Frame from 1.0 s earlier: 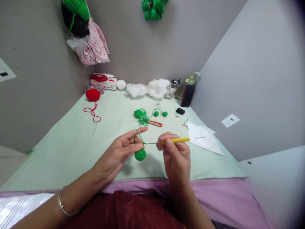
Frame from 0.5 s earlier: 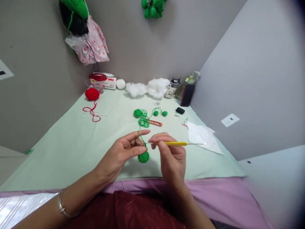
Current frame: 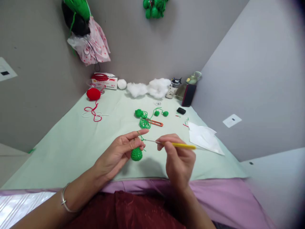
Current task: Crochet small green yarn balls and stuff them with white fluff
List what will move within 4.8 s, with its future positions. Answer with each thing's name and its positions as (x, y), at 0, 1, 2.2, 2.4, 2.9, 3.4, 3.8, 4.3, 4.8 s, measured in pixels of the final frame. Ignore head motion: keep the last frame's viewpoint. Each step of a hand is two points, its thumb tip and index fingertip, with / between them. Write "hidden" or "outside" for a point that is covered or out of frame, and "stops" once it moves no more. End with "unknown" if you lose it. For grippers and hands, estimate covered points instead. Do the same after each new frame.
yellow-handled crochet hook: (181, 146) (122, 115) (151, 132) (160, 127) (166, 126) (178, 120) (160, 142) (164, 131) (186, 106)
small green crocheted ball: (136, 154) (116, 113) (135, 128) (135, 129) (137, 132) (136, 134) (141, 137) (148, 138) (138, 138)
orange thread snips: (155, 123) (162, 122) (146, 132) stops
left hand: (146, 140)/(148, 130) (117, 97)/(116, 104) (142, 117)/(139, 120) (144, 120)/(144, 122) (147, 123)/(145, 111) (147, 123)/(150, 114) (151, 125)/(151, 115) (152, 130)/(154, 121) (150, 132)/(150, 130)
right hand: (160, 143)/(155, 141) (166, 123)/(163, 126) (143, 130)/(142, 114) (148, 124)/(142, 120) (151, 125)/(145, 123) (166, 118)/(160, 121) (152, 129)/(144, 124) (153, 125)/(147, 124) (177, 110)/(173, 105)

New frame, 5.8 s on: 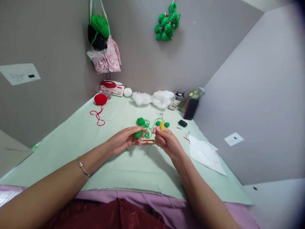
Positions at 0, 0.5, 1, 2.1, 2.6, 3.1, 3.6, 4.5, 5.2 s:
yellow-handled crochet hook: (162, 127) (166, 126) (167, 126) (168, 126) (165, 127) (163, 128) (164, 127) (164, 127) (185, 119)
small green crocheted ball: (138, 135) (142, 134) (148, 140) (149, 140) (148, 143) (143, 138) (144, 140) (144, 141) (144, 137)
left hand: (143, 130)/(147, 133) (143, 128)/(147, 133) (149, 136)/(153, 138) (147, 135)/(151, 136) (151, 144)/(152, 143) (150, 139)/(147, 142) (147, 136)/(151, 140) (152, 143)/(150, 144) (146, 136)/(148, 136)
right hand: (156, 128)/(154, 133) (160, 126)/(157, 131) (160, 126)/(157, 131) (161, 126)/(158, 131) (159, 127)/(154, 133) (157, 129)/(154, 135) (158, 128)/(154, 133) (158, 127)/(155, 133) (178, 119)/(174, 121)

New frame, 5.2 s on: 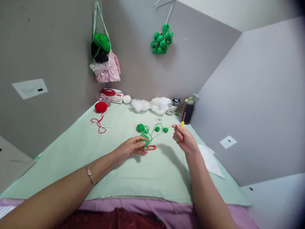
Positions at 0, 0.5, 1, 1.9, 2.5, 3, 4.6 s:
yellow-handled crochet hook: (182, 125) (185, 125) (187, 125) (150, 145) (152, 141) (150, 141) (174, 130)
small green crocheted ball: (145, 143) (145, 141) (151, 138) (174, 141) stops
loose tangled green yarn: (145, 135) (145, 135) (145, 135) (145, 135) (145, 135) (143, 137) (116, 129)
left hand: (147, 142)/(149, 142) (146, 143)/(147, 140) (142, 138)/(146, 141) (143, 137)/(143, 138) (137, 132)/(138, 133) (138, 138)/(137, 136) (97, 110)/(102, 104)
right hand: (176, 125)/(173, 127) (179, 124)/(176, 126) (180, 124)/(176, 123) (150, 145)/(146, 145) (150, 142)/(148, 140) (145, 146)/(146, 148) (168, 130)/(167, 129)

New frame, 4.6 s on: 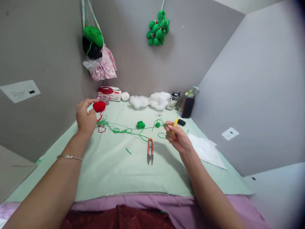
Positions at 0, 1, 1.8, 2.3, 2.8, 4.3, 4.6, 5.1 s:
yellow-handled crochet hook: (175, 125) (163, 131) (155, 151) (163, 139) (160, 144) (156, 147) stops
loose tangled green yarn: (114, 128) (113, 127) (115, 126) (104, 129) (97, 128) (105, 129) stops
left hand: (94, 110)/(99, 104) (129, 150)/(130, 148) (167, 114)/(167, 104) (132, 127)/(144, 139) (137, 139)/(142, 140) (138, 148)/(139, 149) (139, 148)/(141, 151) (141, 150)/(143, 151)
right hand: (168, 126)/(167, 125) (155, 136)/(154, 136) (150, 163)/(147, 162) (151, 145)/(150, 144) (149, 146)/(147, 147) (142, 147)/(144, 152) stops

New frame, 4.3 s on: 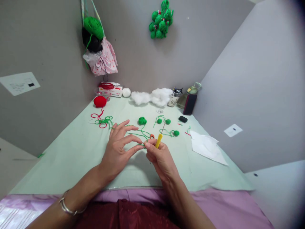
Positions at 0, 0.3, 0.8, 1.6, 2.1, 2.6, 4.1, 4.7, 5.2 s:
yellow-handled crochet hook: (158, 142) (158, 142) (159, 142) (161, 144) (179, 159) (161, 179) (174, 148) (181, 153) (180, 151)
loose tangled green yarn: (108, 122) (108, 122) (108, 122) (109, 121) (109, 121) (110, 122) (109, 122) (110, 126) (113, 129)
left hand: (141, 144)/(141, 145) (141, 144)/(143, 146) (143, 145)/(145, 146) (142, 146)/(140, 150) (140, 144)/(138, 149) (142, 146)/(140, 152) (128, 122)/(145, 133) (152, 146)/(155, 139) (150, 146)/(152, 136)
right hand: (145, 142)/(147, 147) (144, 142)/(146, 147) (146, 141)/(147, 145) (158, 136)/(147, 142) (162, 150)/(156, 152) (152, 159)/(147, 153) (163, 145)/(156, 149) (166, 149)/(160, 150) (166, 148)/(159, 149)

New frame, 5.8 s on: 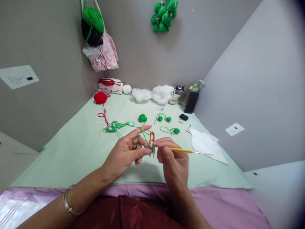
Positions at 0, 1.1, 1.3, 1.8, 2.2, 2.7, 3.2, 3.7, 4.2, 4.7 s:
yellow-handled crochet hook: (180, 150) (188, 148) (178, 147) (178, 170) (182, 150) (189, 151) (182, 148) (161, 178) (182, 149) (164, 176)
loose tangled green yarn: (114, 127) (118, 129) stops
left hand: (153, 149)/(150, 125) (152, 145)/(155, 134) (156, 149)/(155, 132) (153, 145)/(153, 132) (155, 146)/(155, 132) (152, 144)/(153, 134) (156, 151)/(155, 134) (155, 147)/(156, 135) stops
right hand: (164, 146)/(157, 146) (172, 144)/(165, 145) (164, 143)/(159, 144) (159, 154)/(151, 150) (167, 146)/(159, 146) (171, 145)/(164, 147) (166, 144)/(159, 145) (157, 157)/(149, 152) (165, 145)/(158, 146) (156, 154)/(151, 149)

